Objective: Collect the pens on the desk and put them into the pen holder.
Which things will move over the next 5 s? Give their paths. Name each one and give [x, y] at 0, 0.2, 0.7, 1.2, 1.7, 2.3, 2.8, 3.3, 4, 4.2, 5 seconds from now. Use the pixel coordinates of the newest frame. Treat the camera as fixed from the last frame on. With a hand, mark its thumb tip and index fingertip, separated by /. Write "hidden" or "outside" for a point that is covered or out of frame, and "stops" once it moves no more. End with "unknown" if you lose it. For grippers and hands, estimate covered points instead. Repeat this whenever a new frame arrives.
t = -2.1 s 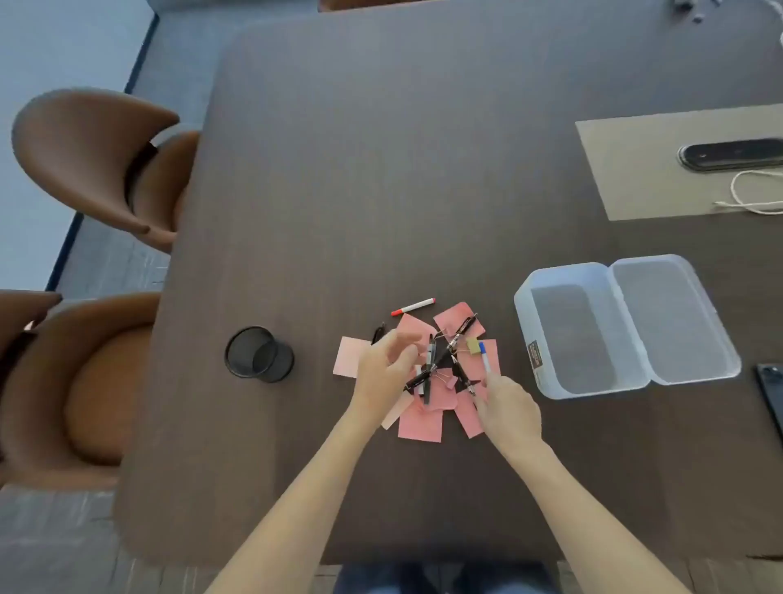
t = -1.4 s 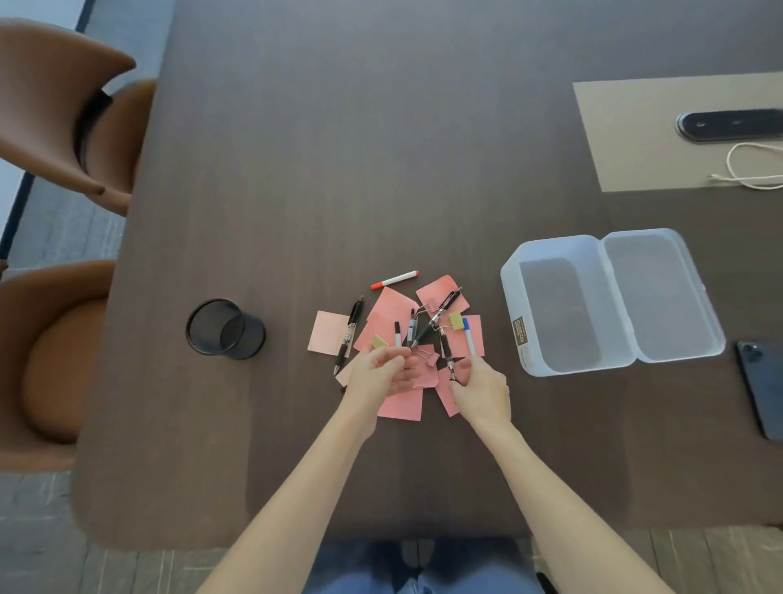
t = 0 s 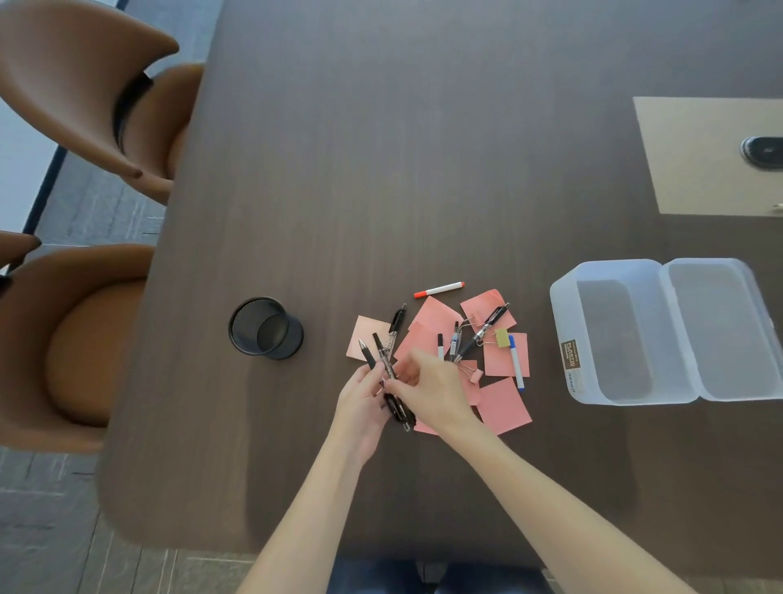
black click pen: [383, 383] [376, 383] [335, 385] hidden hidden hidden hidden hidden hidden hidden hidden
black click pen: [391, 375] [378, 378] [344, 382] hidden hidden hidden hidden hidden hidden hidden hidden
black click pen: [394, 333] [394, 333] [378, 354] [379, 335] hidden hidden hidden hidden hidden hidden hidden
black click pen: [485, 328] [485, 328] [485, 328] [485, 328] [495, 312] [462, 307] hidden hidden hidden hidden hidden
gray and clear pen: [455, 343] [455, 343] [455, 343] [455, 343] [455, 343] [455, 343] [455, 343] [450, 341] [283, 298] [227, 279] [243, 310]
bunch of black pens: hidden hidden hidden [381, 357] [410, 355] [419, 350] [415, 350] [403, 353] [282, 294] [236, 280] [253, 310]
left hand: [387, 363]/[395, 359] [380, 362]/[389, 357] [345, 369]/[350, 363] [378, 336]/[393, 326] [414, 347]/[418, 338] [422, 332]/[430, 327] [423, 337]/[426, 329] [409, 342]/[415, 332] [283, 307]/[293, 287] [234, 292]/[241, 270] [244, 315]/[243, 315]
right hand: [390, 382]/[396, 374] [381, 380]/[381, 382] [413, 358]/[396, 351] [378, 341]/[386, 336] [475, 329]/[487, 329] [458, 328]/[466, 311] [452, 335]/[453, 336] [448, 334]/[453, 332] [288, 294]/[280, 283] [234, 278]/[226, 264] [255, 310]/[257, 305]

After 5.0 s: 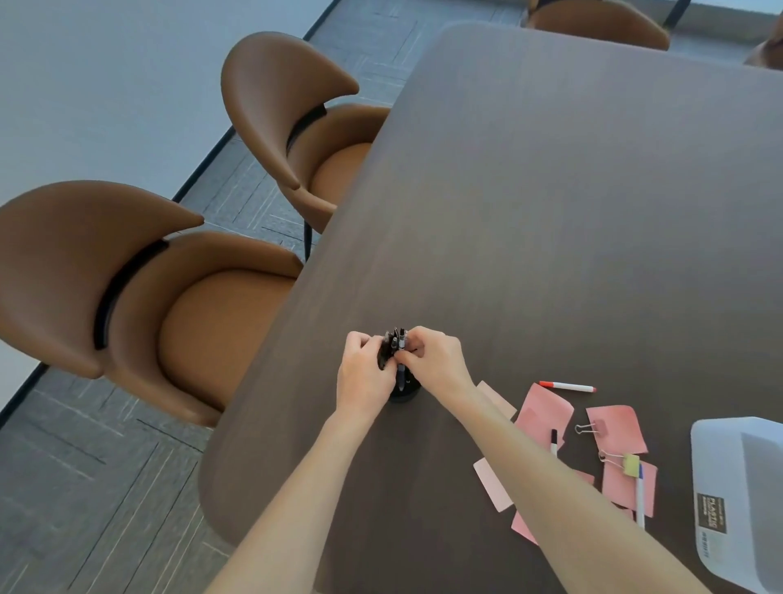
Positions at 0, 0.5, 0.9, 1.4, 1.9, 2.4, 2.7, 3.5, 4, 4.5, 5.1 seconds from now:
red-capped white marker: [566, 386] [566, 386] [566, 386] [566, 386] [566, 386] [566, 386] [566, 386] [559, 386] [530, 383] [447, 355] [406, 366]
blue-capped white marker: [640, 495] [640, 495] [640, 495] [643, 489] [647, 483] [538, 446] [503, 437] [515, 417] [519, 390] [435, 361] [393, 362]
black-capped white marker: [553, 443] [553, 443] [553, 443] [553, 443] [553, 443] [563, 443] [548, 443] [520, 420] [523, 392] [440, 360] hidden
left hand: [389, 357]/[387, 357] [390, 353]/[378, 328] [406, 345]/[413, 330] [569, 439]/[581, 441] [603, 463]/[612, 466] [547, 434]/[555, 433] [516, 428]/[516, 427] [526, 403]/[528, 405] [535, 380]/[538, 380] [443, 363]/[447, 358] [395, 374]/[400, 365]
right hand: [401, 356]/[403, 352] [401, 353]/[407, 338] [478, 366]/[473, 360] [644, 469]/[645, 468] [646, 482]/[650, 487] [581, 460]/[570, 456] [557, 448]/[557, 447] [587, 399]/[574, 388] [534, 390]/[534, 393] [445, 370]/[447, 368] [412, 372]/[410, 381]

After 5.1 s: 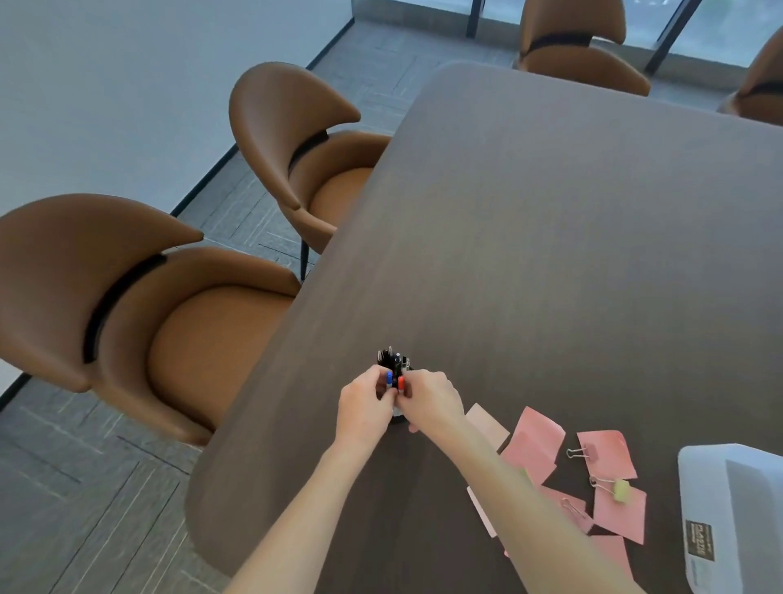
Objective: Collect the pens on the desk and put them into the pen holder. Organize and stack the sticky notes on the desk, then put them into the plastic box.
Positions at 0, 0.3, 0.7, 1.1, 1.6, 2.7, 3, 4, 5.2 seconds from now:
pink sticky note: [613, 554] [613, 554] [613, 554] [613, 554] [608, 566] [574, 545] hidden hidden hidden
pink sticky note: [619, 511] [619, 511] [619, 511] [619, 511] [619, 511] [646, 525] [614, 523] hidden hidden
pink sticky note: [607, 454] [607, 454] [607, 454] [607, 454] [607, 454] [607, 454] [607, 454] [620, 441] [481, 454]
stack of pink sticky notes: hidden hidden hidden hidden hidden hidden [612, 539] [582, 482] [484, 460]
left hand: [391, 394]/[396, 386] [382, 389]/[387, 373] [464, 436]/[479, 435] [572, 506]/[594, 508] [593, 556]/[592, 549] [599, 526]/[595, 530] [626, 506]/[615, 508] [611, 464]/[594, 468] [500, 448]/[503, 449]
right hand: [407, 393]/[405, 402] [400, 388]/[407, 384] [499, 422]/[498, 415] [626, 535]/[628, 537] [633, 581]/[635, 571] [684, 536]/[669, 526] [644, 539]/[641, 528] [648, 451]/[637, 444] [556, 448]/[549, 446]

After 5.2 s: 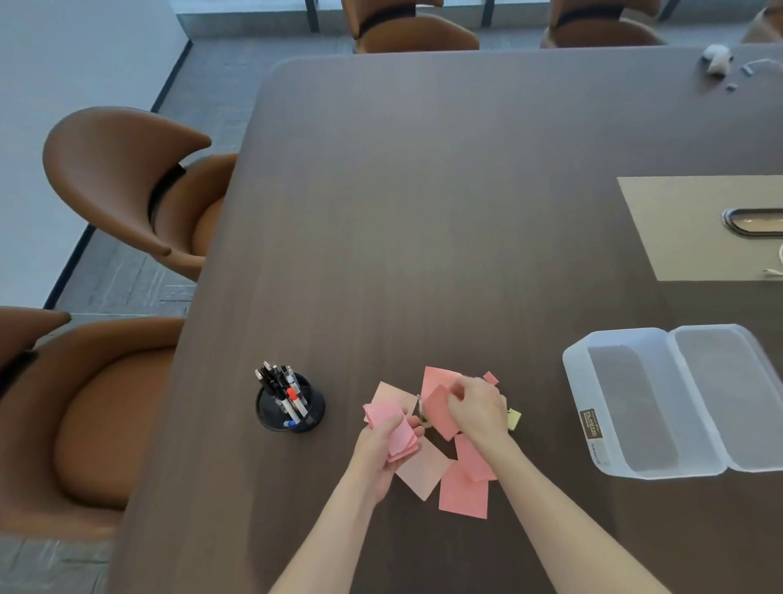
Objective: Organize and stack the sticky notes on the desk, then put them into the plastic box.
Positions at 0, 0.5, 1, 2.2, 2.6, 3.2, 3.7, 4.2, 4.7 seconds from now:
pink sticky note: [440, 410] [461, 413] [437, 426] hidden hidden hidden hidden hidden hidden
pink sticky note: [475, 458] [475, 458] [479, 453] [487, 465] [450, 464] hidden hidden hidden hidden
pink sticky note: [464, 492] [464, 492] [464, 492] [464, 492] [464, 492] [465, 495] [452, 484] [392, 471] hidden
pale peach sticky note: [423, 469] [423, 469] [423, 469] [423, 469] [423, 469] [423, 469] [423, 469] [427, 465] [436, 449]
stack of pink sticky notes: [393, 432] [450, 414] [437, 428] [440, 454] [450, 469] [421, 467] [445, 481] [391, 469] [381, 452]
left hand: [402, 416]/[408, 415] [460, 385]/[460, 395] [449, 425]/[450, 408] [458, 423]/[451, 436] [468, 463]/[466, 447] [442, 486]/[444, 460] [480, 486]/[469, 462] [401, 472]/[403, 457] [406, 446]/[394, 433]
right hand: [455, 395]/[451, 395] [472, 421]/[479, 409] [495, 465]/[481, 450] [508, 451]/[489, 443] [469, 447]/[466, 433] [489, 469]/[469, 464] [461, 455]/[449, 455] [429, 464]/[440, 433] [456, 439]/[449, 441]

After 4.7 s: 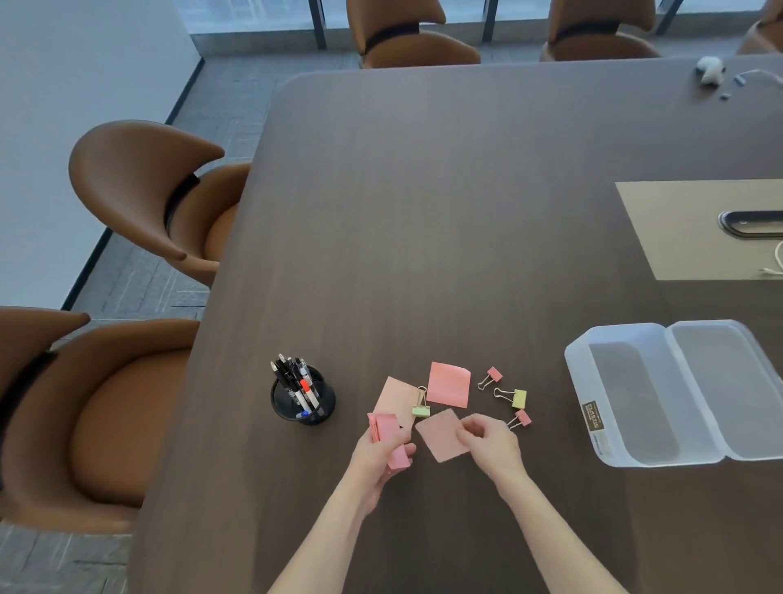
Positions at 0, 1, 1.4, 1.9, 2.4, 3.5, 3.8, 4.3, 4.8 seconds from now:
pale peach sticky note: [443, 435] [404, 381] [404, 363] hidden hidden hidden hidden hidden hidden
pink sticky note: [449, 385] [442, 391] [434, 380] [386, 408] [360, 421] hidden hidden hidden hidden
stack of pink sticky notes: [390, 441] [402, 418] [403, 406] [383, 412] [361, 427] [458, 405] [505, 411] [561, 402] [618, 373]
left hand: [414, 434]/[402, 424] [411, 412]/[415, 396] [419, 380]/[416, 383] [391, 407]/[393, 393] [367, 411]/[366, 403] [494, 413]/[508, 398] [545, 435]/[569, 415] [600, 419]/[608, 397] [617, 361]/[620, 364]
right hand: [462, 429]/[456, 430] [466, 384]/[453, 367] [445, 394]/[451, 371] [417, 384]/[413, 383] [401, 393]/[402, 387] [470, 454]/[470, 363] [523, 450]/[526, 367] [624, 418]/[612, 405] [642, 397]/[646, 394]

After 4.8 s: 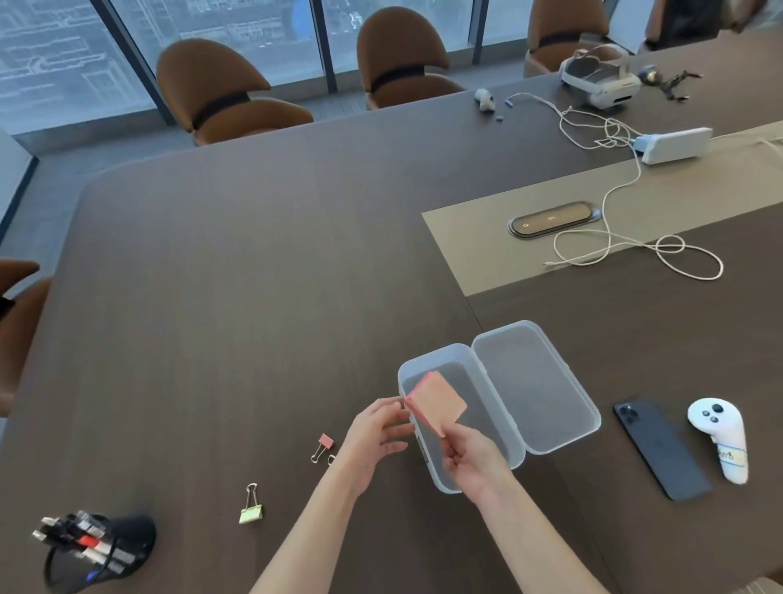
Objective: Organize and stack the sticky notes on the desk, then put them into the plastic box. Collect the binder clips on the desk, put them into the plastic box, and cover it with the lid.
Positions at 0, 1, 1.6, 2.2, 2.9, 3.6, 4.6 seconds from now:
stack of pink sticky notes: [436, 403] [452, 384] stops
yellow binder clip: hidden hidden [350, 461] [266, 495] [184, 537] [226, 503] [272, 488]
yellow binder clip: [251, 513] [251, 513] hidden hidden [256, 511] [239, 502] [282, 488]
left hand: [401, 407]/[411, 405] [386, 431]/[398, 423] [259, 500]/[273, 487] [246, 480]/[278, 484] [171, 532]/[197, 516] [219, 498]/[241, 487] [267, 488]/[285, 473]
right hand: [437, 431]/[439, 427] [446, 390]/[447, 395] [341, 469]/[353, 449] [278, 496]/[260, 474] [253, 505]/[244, 513] [222, 500]/[241, 497] [354, 470]/[358, 468]

